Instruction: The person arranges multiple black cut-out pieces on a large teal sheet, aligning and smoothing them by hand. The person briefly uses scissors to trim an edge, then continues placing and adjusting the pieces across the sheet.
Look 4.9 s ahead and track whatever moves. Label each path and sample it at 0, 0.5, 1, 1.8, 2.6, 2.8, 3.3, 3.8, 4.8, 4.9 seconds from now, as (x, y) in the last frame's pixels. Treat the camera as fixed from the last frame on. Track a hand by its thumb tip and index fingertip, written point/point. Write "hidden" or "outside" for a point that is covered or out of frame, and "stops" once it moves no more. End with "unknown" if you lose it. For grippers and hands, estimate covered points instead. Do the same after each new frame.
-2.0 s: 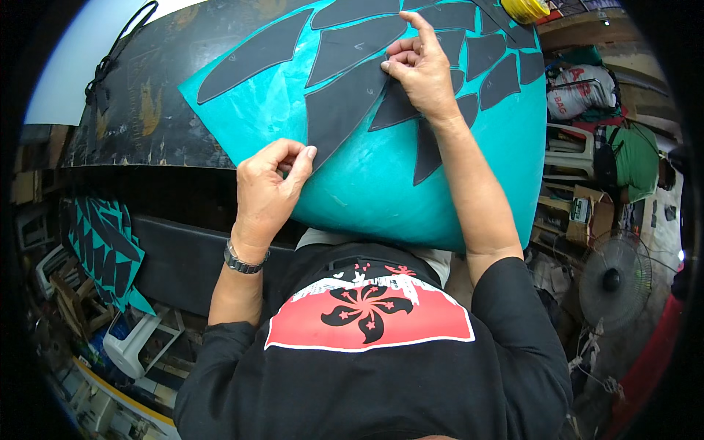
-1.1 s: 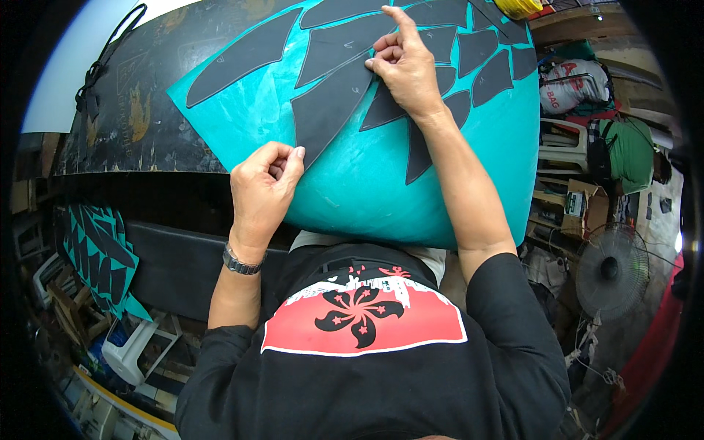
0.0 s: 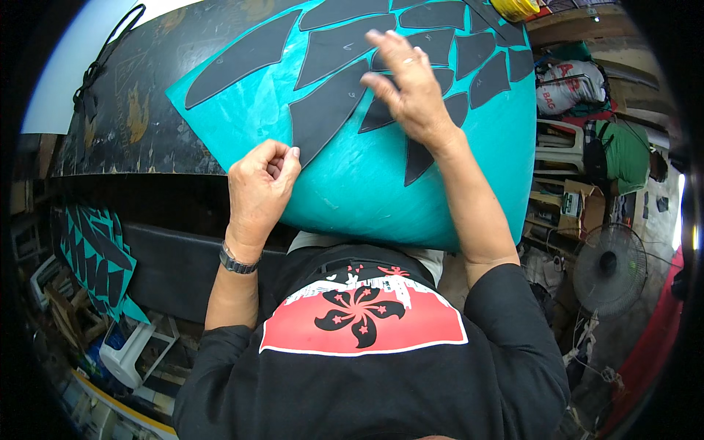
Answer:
black pointed cut-out piece: (488, 19) (488, 19) (488, 19) (466, 2) (233, 160) (227, 170) (237, 179) (235, 182) (232, 175) (229, 179)
left hand: (296, 151)/(290, 160) (295, 148)/(288, 158) (309, 163)/(303, 126) (327, 173)/(311, 123) (228, 122)/(205, 96) (226, 132)/(202, 103) (226, 133)/(217, 114) (219, 131)/(210, 112) (223, 134)/(215, 119) (221, 131)/(214, 117)
right hand: (365, 82)/(370, 39) (327, 156)/(330, 86) (335, 194)/(318, 163) (486, 19)/(489, 17) (287, 184)/(293, 130) (287, 195)/(289, 142) (298, 200)/(298, 149) (288, 207)/(285, 150) (295, 209)/(292, 153) (292, 212)/(286, 154)

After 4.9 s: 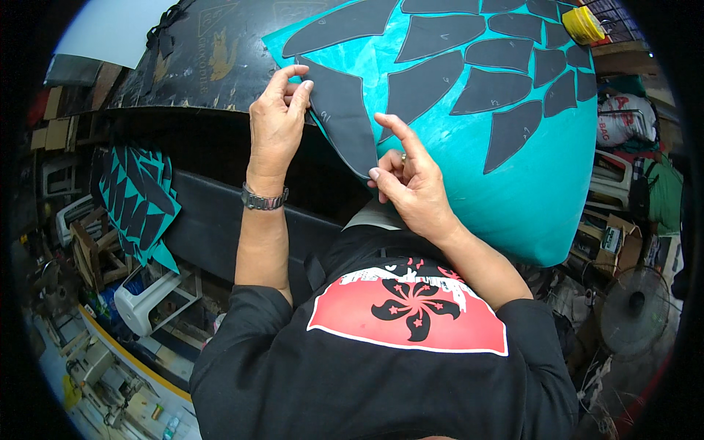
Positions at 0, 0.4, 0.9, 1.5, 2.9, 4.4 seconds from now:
large teal sheet: (471, 130) (471, 130) (471, 130) (471, 130) (474, 108) (473, 102)
black pointed cut-out piece: (342, 111) (345, 115) (344, 113) (340, 109) (337, 66) (332, 49)
left hand: (313, 85)/(307, 71) (318, 94)/(308, 67) (333, 120)/(320, 77) (310, 125)/(328, 102) (282, 95)/(304, 84) (319, 56)/(312, 24)
right hand: (374, 174)/(378, 118) (379, 172)/(378, 116) (378, 173)/(373, 127) (381, 167)/(354, 152) (357, 117)/(359, 84) (316, 163)/(324, 97)

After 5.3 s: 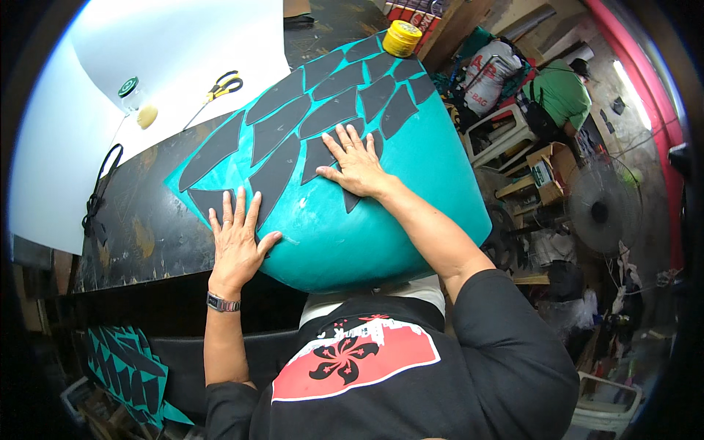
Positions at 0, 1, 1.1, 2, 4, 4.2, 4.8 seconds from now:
yellow plastic tub: (401, 38) (392, 42) (390, 42) (102, 181) (111, 179) stops
yellow-and-black scissors: (212, 95) (212, 95) (212, 95) (212, 95) (309, 345) (306, 340) (287, 334)
left hand: (275, 232)/(256, 195) (270, 230)/(243, 197) (273, 226)/(246, 194) (274, 235)/(273, 224) (273, 256)/(278, 257) (274, 250)/(280, 250) (256, 219)/(256, 222)
right hand: (318, 171)/(325, 136) (383, 38)/(400, 24) (381, 39)/(400, 22) (98, 208)/(106, 160) (312, 363)/(310, 356) (311, 359)/(306, 352) (291, 356)/(285, 341)

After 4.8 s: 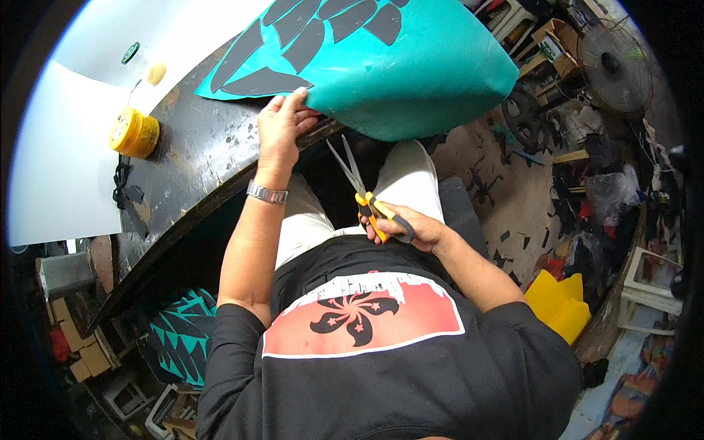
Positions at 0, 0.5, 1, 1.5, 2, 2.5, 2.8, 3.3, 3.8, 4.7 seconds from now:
large teal sheet: (361, 46) (350, 41) (331, 42) (310, 51) (303, 54) stops
yellow-and-black scissors: (365, 200) (475, 93) (456, 89) (368, 102) (168, 177) (149, 173) (145, 175) stops
stack of black cut-out pieces: hidden hidden hidden hidden (85, 228) (102, 209) (100, 211) (74, 256) (150, 213) (214, 13)
left hand: (303, 90)/(302, 97) (259, 90)/(256, 90) (214, 90)/(211, 83) (207, 112)/(189, 102) (96, 242)/(96, 251) (89, 210)/(98, 230) (93, 208)/(94, 225) (68, 255)/(66, 279) (140, 232)/(128, 222) (165, 13)/(168, 11)
right hand: (376, 225)/(363, 219) (452, 116)/(464, 107) (444, 114)/(455, 103) (387, 132)/(383, 119) (191, 178)/(198, 167) (167, 166)/(161, 158) (169, 180)/(148, 166) (163, 195)/(137, 172) (177, 222)/(162, 169) (248, 9)/outside

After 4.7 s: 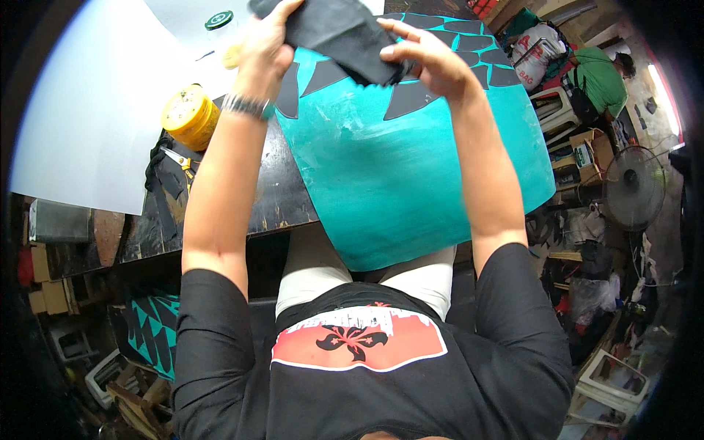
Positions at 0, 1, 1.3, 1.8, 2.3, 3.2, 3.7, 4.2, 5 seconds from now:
stack of black cut-out pieces: (339, 35) (348, 48) (354, 47) (356, 55) stops
black oblong cut-out piece: hidden (345, 34) (418, 27) (354, 176) (352, 197) (337, 121) stops
left hand: (287, 2)/outside (363, 70)/(356, 52) (360, 65)/(354, 53) (312, 153)/(318, 131) (311, 169)/(312, 150) (307, 135)/(284, 109) (307, 125)/(289, 104) (310, 129)/(295, 111) (309, 127)/(291, 111)
right hand: (385, 61)/(371, 31) (363, 41)/(361, 39) (432, 17)/(436, 15) (369, 175)/(366, 154) (360, 200)/(347, 186) (374, 96)/(382, 78) (379, 90)/(389, 75) stops

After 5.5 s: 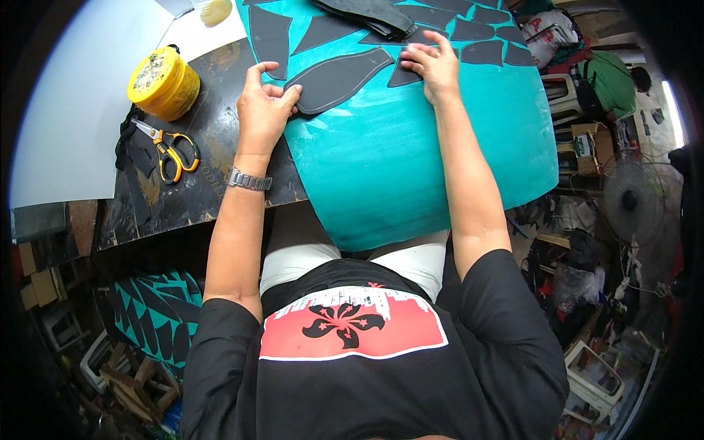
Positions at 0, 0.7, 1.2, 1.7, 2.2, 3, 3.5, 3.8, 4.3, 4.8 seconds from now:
stack of black cut-out pieces: (368, 13) (368, 13) (368, 13) outside (385, 21) (392, 30) stops
black oblong cut-out piece: hidden hidden hidden outside (345, 32) (347, 157) (372, 128) (361, 121) stops
left hand: (298, 87)/(279, 70) (286, 79)/(268, 63) (309, 94)/(308, 79) (365, 40)/(373, 29) (380, 31)/(376, 10) (345, 157)/(348, 139) (316, 165)/(308, 168) (300, 138)/(292, 130) (303, 137)/(281, 113) (300, 137)/(281, 116)
right hand: (405, 49)/(419, 33) (297, 137)/(310, 76) (344, 36)/(347, 17) (358, 16)/(360, 6) outside (392, 158)/(384, 149) (423, 111)/(434, 91) (410, 113)/(416, 99) (414, 112)/(422, 97) (408, 113)/(415, 100)

